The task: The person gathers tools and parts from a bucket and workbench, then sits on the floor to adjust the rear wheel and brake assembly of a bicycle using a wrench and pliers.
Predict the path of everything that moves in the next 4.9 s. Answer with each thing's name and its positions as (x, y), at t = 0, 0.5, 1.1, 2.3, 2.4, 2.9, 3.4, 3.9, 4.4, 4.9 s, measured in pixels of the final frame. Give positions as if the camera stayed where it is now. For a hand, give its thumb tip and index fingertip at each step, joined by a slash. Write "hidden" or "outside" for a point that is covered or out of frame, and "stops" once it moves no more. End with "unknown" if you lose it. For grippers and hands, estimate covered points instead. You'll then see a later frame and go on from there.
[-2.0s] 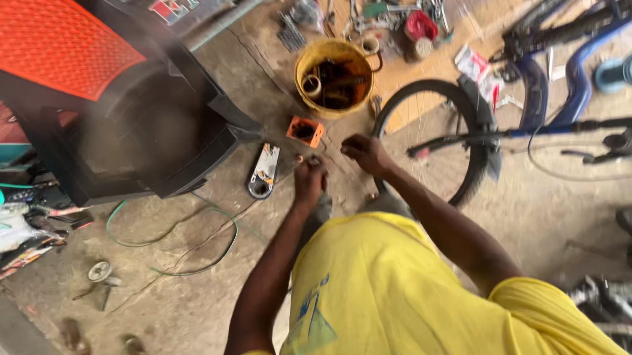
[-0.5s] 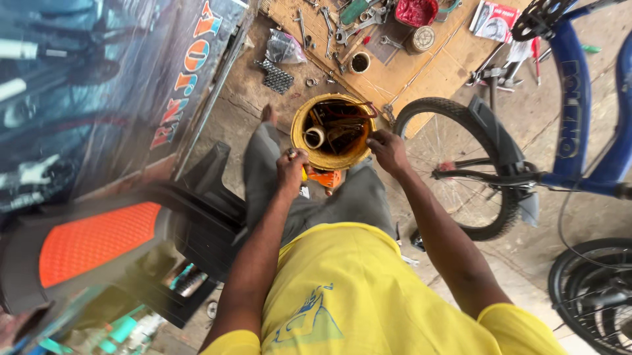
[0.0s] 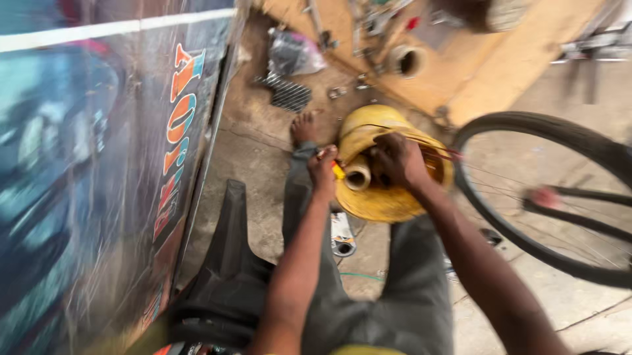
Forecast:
blue-backed rubber patch sheet: (287, 93) (287, 93) (280, 92) (327, 130) (328, 127) (330, 123) (332, 119) (347, 174) (364, 313) (403, 320)
wooden sanding block: hidden hidden hidden hidden hidden hidden outside (400, 162) (417, 303) (460, 305)
small yellow and red glue tube: (338, 171) (321, 153) (315, 153) (326, 150) (326, 148) (328, 143) (331, 140) hidden hidden hidden
left hand: (333, 149)/(334, 153) (315, 141)/(316, 143) (308, 138)/(307, 141) (319, 131)/(312, 130) (318, 127)/(313, 129) (322, 122)/(319, 125) (326, 119)/(319, 116) (345, 173)/(332, 158) (398, 329)/(393, 293) (405, 317)/(406, 283)
right hand: (374, 152)/(377, 139) (301, 94)/(298, 84) (291, 92)/(288, 80) (380, 42)/(376, 30) (381, 43)/(376, 35) unknown

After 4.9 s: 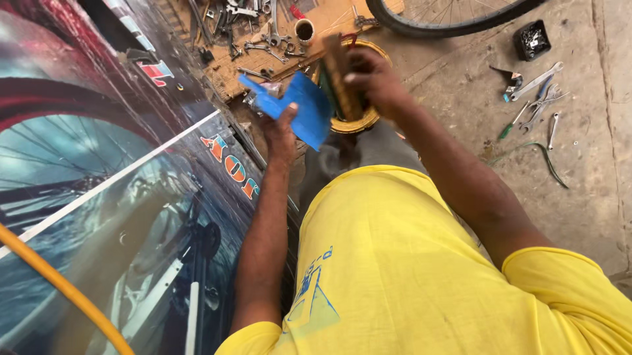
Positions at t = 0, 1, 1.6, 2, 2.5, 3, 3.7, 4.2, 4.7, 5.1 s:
blue-backed rubber patch sheet: (299, 106) (376, 109) (405, 155) (440, 153) (451, 131) (394, 107) (307, 103) (341, 89) (397, 66) (471, 58)
wooden sanding block: (342, 79) (381, 144) (411, 170) (430, 180) (443, 165) (401, 138) (331, 126) (363, 115) (414, 98) (469, 92)
left hand: (292, 104)/(288, 94) (383, 123)/(381, 118) (406, 175)/(409, 167) (436, 174)/(441, 168) (440, 160)/(447, 150) (402, 141)/(407, 124) (330, 132)/(331, 122) (360, 118)/(362, 103) (412, 97)/(417, 85) (474, 91)/(477, 84)
right hand: (347, 79)/(345, 56) (383, 151)/(392, 139) (400, 180)/(412, 176) (434, 188)/(445, 180) (449, 174)/(446, 165) (406, 145)/(401, 136) (338, 136)/(338, 123) (370, 130)/(371, 116) (427, 106)/(420, 93) (475, 103)/(475, 90)

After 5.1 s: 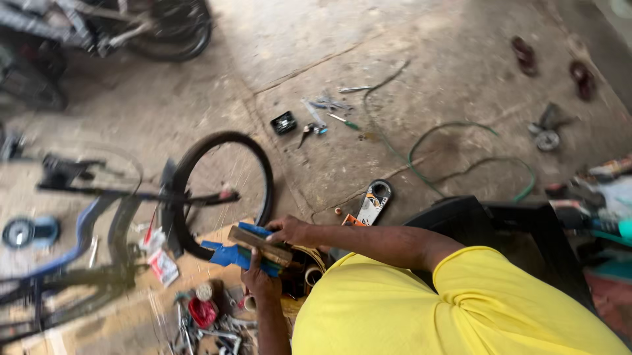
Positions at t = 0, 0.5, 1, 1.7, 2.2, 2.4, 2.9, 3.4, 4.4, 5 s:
blue-backed rubber patch sheet: (232, 255) (262, 228) (245, 318) (289, 218) (306, 171) (299, 166) (302, 158) (300, 155) (245, 85) (240, 78)
wooden sanding block: (260, 246) (292, 227) (275, 301) (316, 224) (329, 184) (322, 179) (327, 169) (326, 166) (269, 100) (261, 92)
left hand: (255, 249)/(255, 240) (286, 230)/(280, 223) (272, 307)/(264, 299) (313, 223)/(311, 217) (330, 181)/(325, 177) (323, 174)/(319, 170) (326, 166)/(321, 162) (324, 163)/(320, 160) (266, 96)/(266, 94) (260, 91)/(261, 90)
right hand: (267, 241)/(263, 235) (302, 224)/(296, 220) (287, 297)/(279, 289) (325, 223)/(320, 217) (339, 185)/(334, 182) (332, 178)/(327, 173) (335, 172)/(332, 166) (333, 170)/(331, 167) (284, 113)/(285, 114) (270, 93)/(273, 94)

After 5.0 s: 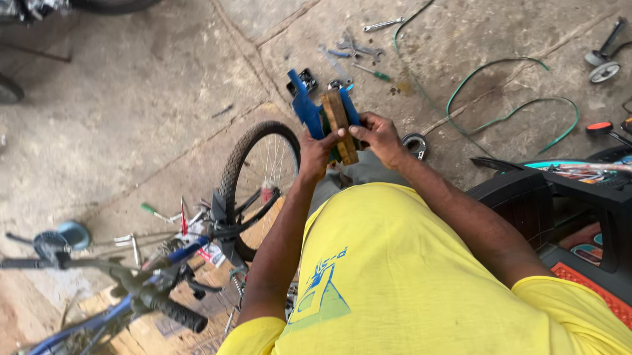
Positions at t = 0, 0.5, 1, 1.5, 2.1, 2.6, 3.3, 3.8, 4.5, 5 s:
blue-backed rubber patch sheet: (309, 111) (340, 69) (345, 38) (310, 53) (244, 66) (195, 62) outside (19, 63) outside (60, 286)
wooden sanding block: (339, 126) (370, 92) (379, 44) (341, 43) (271, 46) (213, 36) outside (17, 29) outside (42, 287)
left hand: (343, 131)/(339, 124) (374, 93)/(369, 86) (383, 39)/(375, 44) (343, 39)/(342, 44) (269, 44)/(265, 43) (209, 31)/(211, 36) outside (4, 20)/(17, 29) outside (22, 292)/(69, 289)
right hand: (353, 128)/(351, 122) (396, 96)/(385, 101) (436, 50)/(430, 51) (389, 25)/(384, 28) (315, 34)/(313, 39) (234, 2)/(235, 14) outside (20, 1)/(27, 14) outside outside

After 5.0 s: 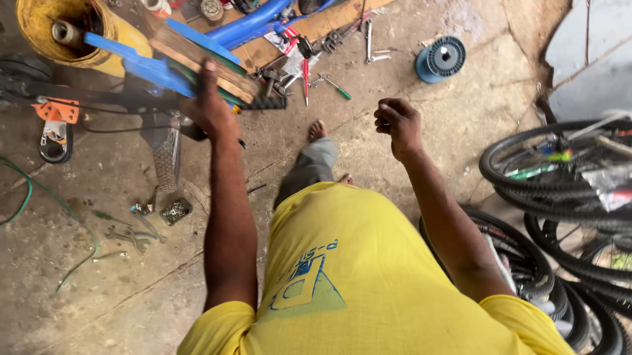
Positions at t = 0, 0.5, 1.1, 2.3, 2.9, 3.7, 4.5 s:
blue-backed rubber patch sheet: (158, 71) (177, 54) (174, 54) (207, 119) (203, 116) (171, 110) (254, 25)
wooden sanding block: (205, 65) (211, 46) (206, 40) (212, 102) (206, 104) (184, 84) (293, 33)
left hand: (211, 65)/(182, 58) (217, 46)/(205, 48) (217, 44)/(211, 46) (220, 94)/(216, 101) (207, 96)/(204, 101) (195, 80)/(184, 85) (297, 34)/(286, 26)
right hand: (383, 105)/(380, 103) (346, 73)/(346, 74) (326, 53)/(327, 58) (251, 21)/(248, 18) outside (244, 20)/(245, 20) (358, 59)/(355, 61)

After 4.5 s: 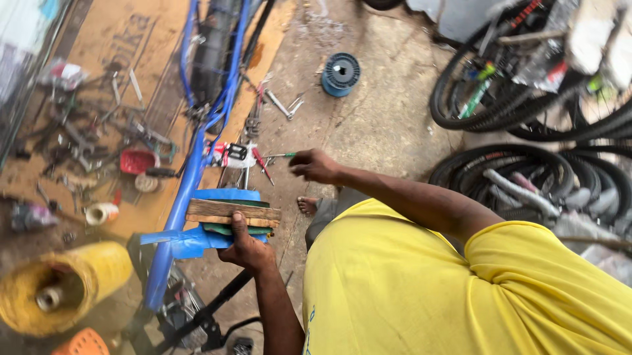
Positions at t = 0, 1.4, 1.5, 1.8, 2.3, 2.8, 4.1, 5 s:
blue-backed rubber patch sheet: (202, 237) (353, 192) (358, 192) (369, 188) (359, 167) (376, 93) outside outside
wooden sanding block: (234, 213) (381, 197) (385, 197) (394, 194) (384, 178) (398, 109) (460, 22) (460, 26)
left hand: (237, 215)/(224, 210) (384, 202)/(370, 191) (389, 201)/(375, 189) (397, 198)/(383, 187) (385, 186)/(377, 185) (393, 111)/(386, 113) (446, 16)/(440, 24) (442, 18)/(431, 33)
right hand: (291, 170)/(289, 169) (390, 216)/(378, 195) (395, 215)/(383, 193) (402, 210)/(388, 189) (392, 194)/(380, 176) (403, 120)/(394, 110) (476, 30)/(468, 26) (490, 25)/(473, 22)

